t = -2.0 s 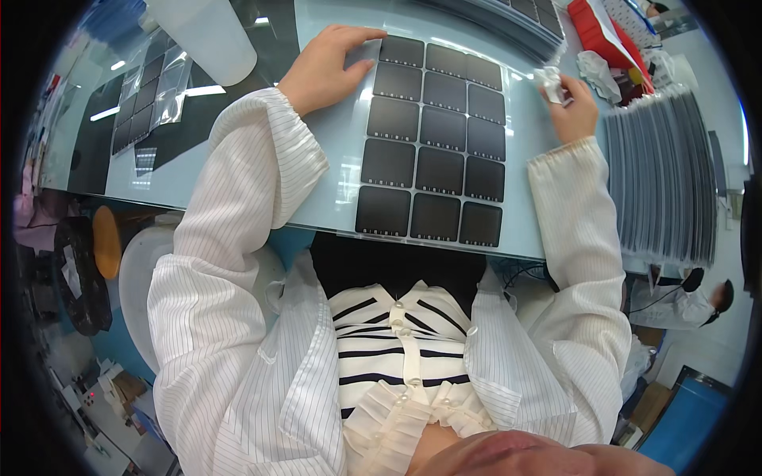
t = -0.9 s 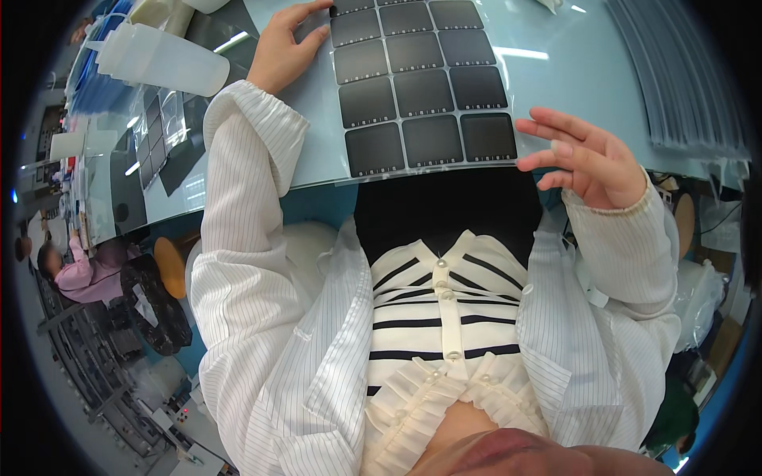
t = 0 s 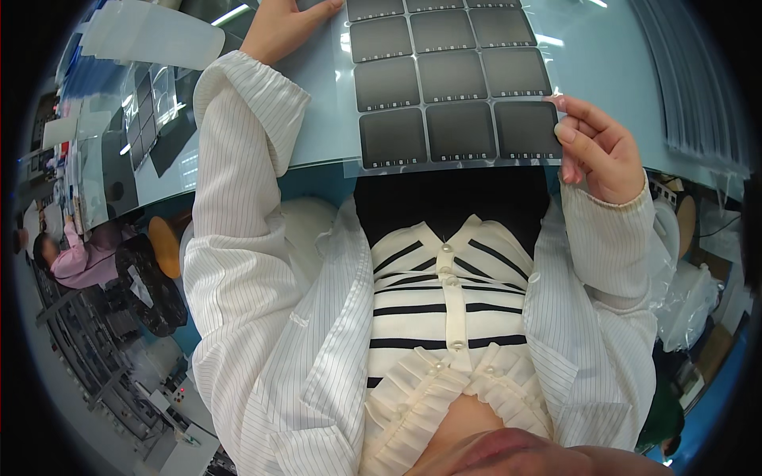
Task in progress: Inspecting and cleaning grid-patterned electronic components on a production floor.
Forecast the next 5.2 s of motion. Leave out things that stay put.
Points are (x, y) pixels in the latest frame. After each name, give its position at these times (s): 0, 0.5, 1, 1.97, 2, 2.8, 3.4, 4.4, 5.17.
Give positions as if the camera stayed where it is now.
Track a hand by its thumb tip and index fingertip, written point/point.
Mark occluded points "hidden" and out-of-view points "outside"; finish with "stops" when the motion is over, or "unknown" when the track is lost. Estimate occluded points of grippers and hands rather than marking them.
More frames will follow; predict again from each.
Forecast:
clear sheet of dark panels: (443, 42) (445, 42) (469, 21) (646, 8) (642, 6) (429, 78) (434, 84) (425, 90) (411, 106)
left hand: (339, 2)/outside outside outside outside outside outside outside outside (355, 1)/outside
right hand: (563, 131)/(549, 100) (515, 185)/(539, 93) (577, 127)/(596, 81) unknown

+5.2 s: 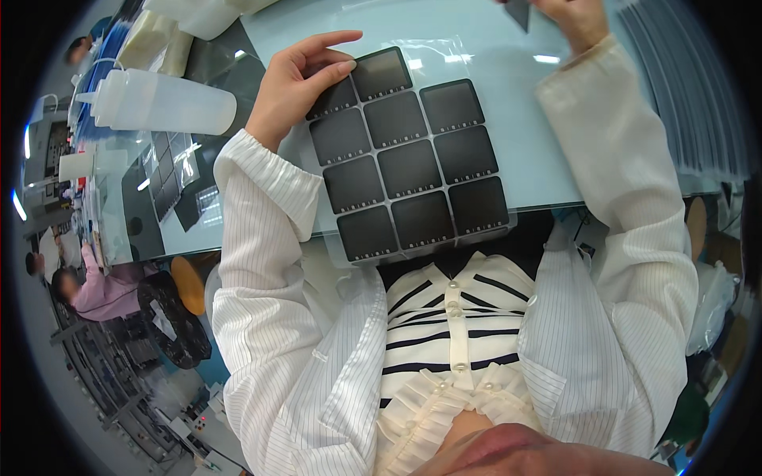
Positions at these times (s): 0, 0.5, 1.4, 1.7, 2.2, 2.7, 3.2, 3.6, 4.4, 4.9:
clear sheet of dark panels: (408, 168) (405, 170) (408, 169) (410, 170) (412, 167) (401, 146) (392, 102) (457, 88) hidden hidden
small dark panel: (518, 12) (430, 68) (431, 65) (431, 65) (435, 65) (426, 35) outside outside hidden hidden
left hand: (344, 69)/(354, 44) (348, 71)/(346, 47) (350, 70)/(344, 52) (353, 68)/(345, 52) (356, 65)/(348, 47) (319, 50)/(317, 30) (254, 46)/(249, 36) (288, 52)/(287, 29) (347, 63)/(357, 58) (350, 68)/(360, 63)
right hand: outside (422, 80)/(410, 35) (433, 81)/(424, 58) (433, 83)/(425, 62) (440, 84)/(432, 63) (520, 71)/(518, 16) (493, 186)/(490, 141) (592, 146)/(596, 106) unknown

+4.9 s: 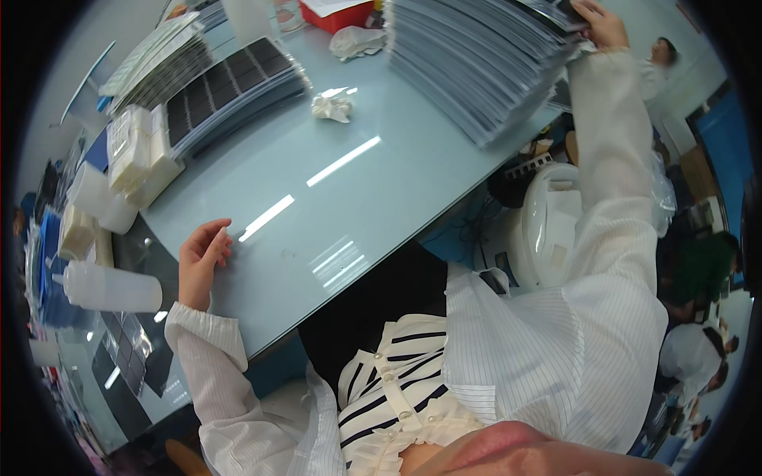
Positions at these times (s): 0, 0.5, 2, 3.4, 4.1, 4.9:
clear sheet of dark panels: (224, 86) (224, 86) (230, 85) (285, 239) (287, 253) (304, 285)
left hand: (222, 232)/(228, 226) (219, 234)/(226, 227) (227, 228)/(231, 218) (201, 240)/(222, 240) (183, 245)/(199, 267) (209, 242)/(196, 231)
right hand: (571, 2)/(571, 0) (564, 10)/(561, 24) (288, 76)/(270, 66) (331, 186)/(352, 189) (332, 193)/(351, 195) (324, 222)/(301, 213)

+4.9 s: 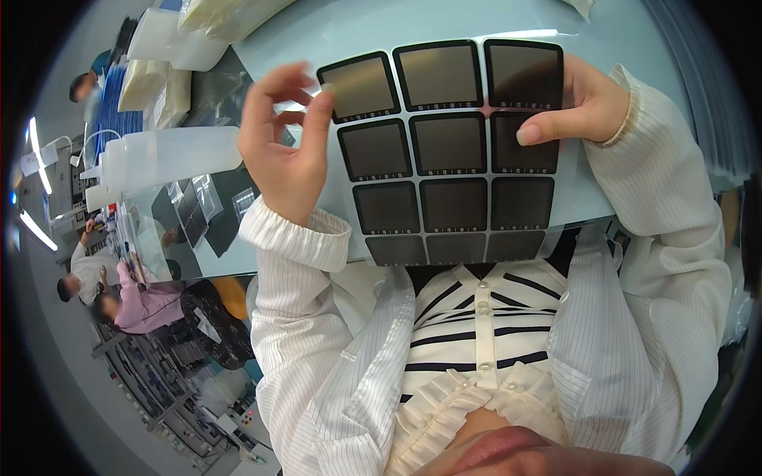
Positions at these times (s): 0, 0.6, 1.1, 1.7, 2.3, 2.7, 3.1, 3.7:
clear sheet of dark panels: (454, 196) (434, 209) (412, 232) (489, 159) (473, 134) (470, 135) (470, 135) (491, 104)
small dark panel: (438, 75) (419, 113) (296, 78) (318, 109) (294, 124) (291, 128) (291, 126) (319, 130)
small dark panel: hidden hidden (488, 313) (549, 243) (528, 233) (529, 232) (532, 232) (558, 213)
left hand: (331, 95)/(312, 76) (447, 143)/(430, 81) (232, 96)/(258, 83) (275, 72)/(320, 55) (309, 91)/(316, 60) (310, 98)/(314, 61) (304, 90)/(308, 61) (343, 98)/(359, 75)
right hand: (527, 139)/(491, 100) (496, 177)/(455, 128) (485, 149)/(440, 123) (556, 60)/(520, 17) (578, 2)/(560, 6) outside/(576, 9) (585, 1)/(573, 12) outside

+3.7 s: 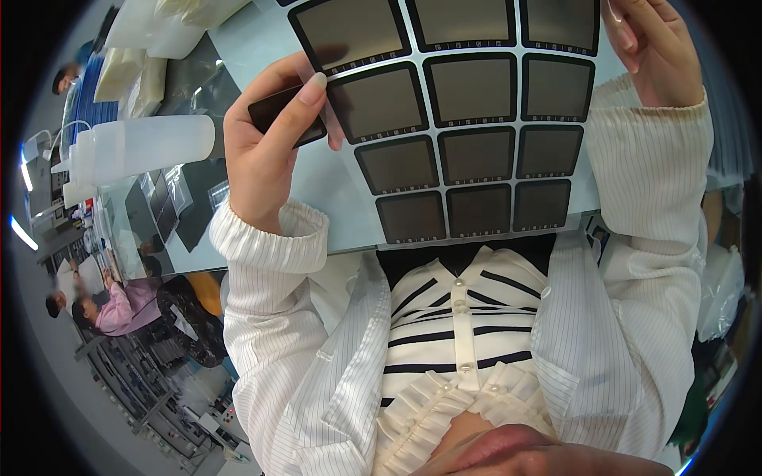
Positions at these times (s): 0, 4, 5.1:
clear sheet of dark panels: (472, 89) (479, 34) (449, 110)
small dark panel: (287, 117) (266, 118) (286, 113)
small dark panel: (542, 205) (534, 176) (523, 228)
left hand: (313, 82)/(332, 58) (269, 95)/(296, 40) (324, 95)/(322, 55)

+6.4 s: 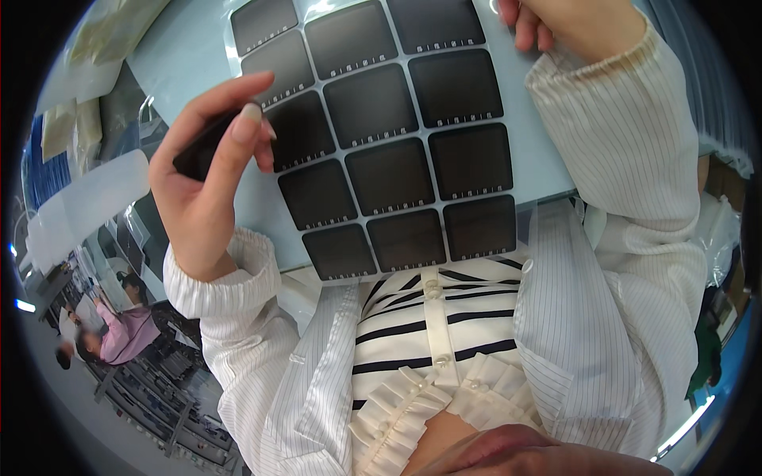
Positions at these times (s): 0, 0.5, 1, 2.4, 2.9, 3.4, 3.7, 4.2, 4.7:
clear sheet of dark panels: (371, 107) (361, 133) (361, 137) (302, 73) (283, 72) (279, 72) (289, 66) (315, 87) (297, 123)
small dark panel: (212, 149) (202, 187) (210, 201) (280, 143) (288, 155) (293, 161) (282, 158) (266, 151) (302, 161)
small dark panel: (480, 227) (465, 233) (461, 225) (402, 170) (379, 179) (344, 191) (341, 179) (333, 151) (324, 162)
left hand: (253, 118)/(263, 79) (242, 166)/(249, 132) (256, 190)/(257, 152) (330, 129)/(346, 140) (342, 139)/(350, 148) (377, 197)/(340, 159) (349, 176)/(328, 153) (325, 134)/(324, 132) (361, 147)/(345, 106)
right hand: outside (517, 86)/(505, 71) (532, 196)/(550, 182) (432, 103)/(468, 80) (376, 100)/(410, 113) (358, 165)/(353, 162) (431, 158)/(450, 153) (460, 238)/(459, 209) (380, 168)/(375, 155)

